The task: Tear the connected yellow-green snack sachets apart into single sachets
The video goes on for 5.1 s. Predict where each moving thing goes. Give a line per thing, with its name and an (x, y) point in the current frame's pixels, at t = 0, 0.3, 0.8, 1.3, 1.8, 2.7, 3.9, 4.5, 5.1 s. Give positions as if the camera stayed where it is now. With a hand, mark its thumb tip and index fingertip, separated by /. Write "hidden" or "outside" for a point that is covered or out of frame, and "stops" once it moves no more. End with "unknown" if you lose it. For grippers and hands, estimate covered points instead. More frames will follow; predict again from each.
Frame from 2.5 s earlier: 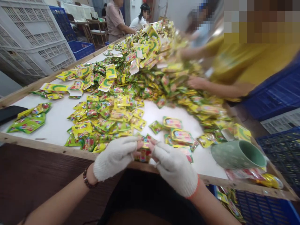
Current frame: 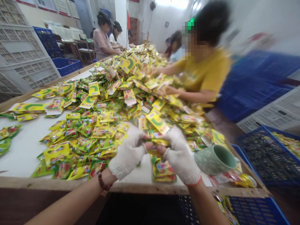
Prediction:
small bunch of yellow-green sachets: (155, 141) (182, 138) (159, 155) (149, 171) (151, 168) (151, 179) hidden hidden hidden
yellow-green snack pack with white flap: hidden (158, 130) (137, 150) (131, 173) (134, 171) (140, 177) (129, 167) (125, 172) (127, 171)
left hand: (150, 141)/(149, 139) (155, 121)/(161, 121) (138, 157)/(140, 141) (125, 180)/(134, 164) (129, 177)/(141, 154) (128, 182)/(143, 167) (130, 164)/(128, 154) (124, 166)/(125, 159) (121, 172)/(128, 162)
right hand: (156, 145)/(156, 141) (178, 137)/(177, 131) (158, 152)/(157, 146) (149, 166)/(151, 164) (151, 161)/(153, 158) (151, 178)/(153, 180) (143, 162)/(141, 156) (134, 162)/(132, 164) (134, 169)/(130, 177)

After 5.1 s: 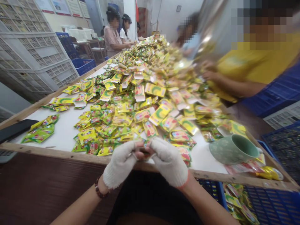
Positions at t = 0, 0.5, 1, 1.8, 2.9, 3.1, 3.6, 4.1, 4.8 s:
yellow-green snack pack with white flap: (145, 151) (140, 152) (139, 151) (140, 149) (174, 143) (177, 144) stops
small yellow-green sachet: hidden hidden hidden hidden hidden hidden (139, 129) (140, 128) (136, 140)
left hand: (140, 151)/(145, 144) (138, 142)/(140, 143) (132, 151)/(139, 147) (137, 148)/(138, 141) (137, 137)/(137, 136) (143, 143)/(146, 140) (133, 133)/(136, 135) (138, 130)/(141, 125) (135, 140)/(130, 142)
right hand: (151, 148)/(148, 154) (145, 146)/(144, 148) (151, 157)/(140, 149) (145, 148)/(141, 151) (179, 135)/(178, 127) (186, 137)/(185, 131) (153, 152)/(149, 152) (151, 154)/(147, 151) (153, 156)/(151, 153)

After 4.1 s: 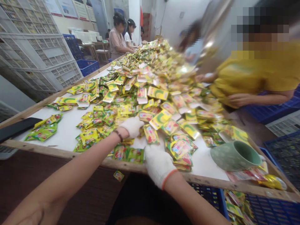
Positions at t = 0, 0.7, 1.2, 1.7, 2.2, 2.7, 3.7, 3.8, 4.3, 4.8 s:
small green sachets: (146, 154) (148, 152) (149, 151) (158, 152) (172, 146) (170, 147) (165, 155) hidden hidden hidden
small yellow-green sachet: (141, 131) (137, 143) (146, 149) (155, 151) (169, 144) (167, 144) hidden hidden hidden hidden
yellow-green snack pack with white flap: (151, 134) (151, 134) (151, 134) (151, 134) (150, 138) (149, 147) (156, 158) (155, 155) (149, 152) (146, 154)
left hand: (140, 132)/(142, 128) (137, 142)/(132, 144) (153, 151)/(154, 145) (155, 149)/(158, 146) (150, 147)/(152, 135) (147, 151)/(149, 141) (146, 161)/(156, 147) (147, 158)/(154, 144) (146, 148)/(146, 139) (144, 144)/(143, 145)
right hand: (152, 158)/(148, 154) (154, 159)/(152, 156) (153, 148)/(146, 141) (158, 148)/(154, 141) (174, 140)/(172, 141) (173, 141)/(171, 143) (169, 151)/(166, 157) (166, 150)/(161, 154) (159, 149)/(152, 143) (153, 146)/(151, 149)

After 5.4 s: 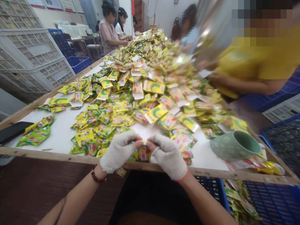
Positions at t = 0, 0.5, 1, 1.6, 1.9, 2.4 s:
yellow-green snack pack with white flap: (143, 152) (142, 154) (178, 136) (187, 145) (186, 141) hidden
stack of yellow-green snack packs: (183, 148) (183, 148) (183, 148) (193, 144) (193, 139) hidden
left hand: (142, 141)/(142, 143) (133, 151)/(143, 147) (159, 124)/(159, 123) (185, 145)/(178, 130) (183, 142)/(182, 127) unknown
right hand: (148, 142)/(146, 145) (153, 153)/(144, 151) (186, 131)/(183, 126) (190, 141)/(190, 138) (187, 136)/(185, 132) unknown

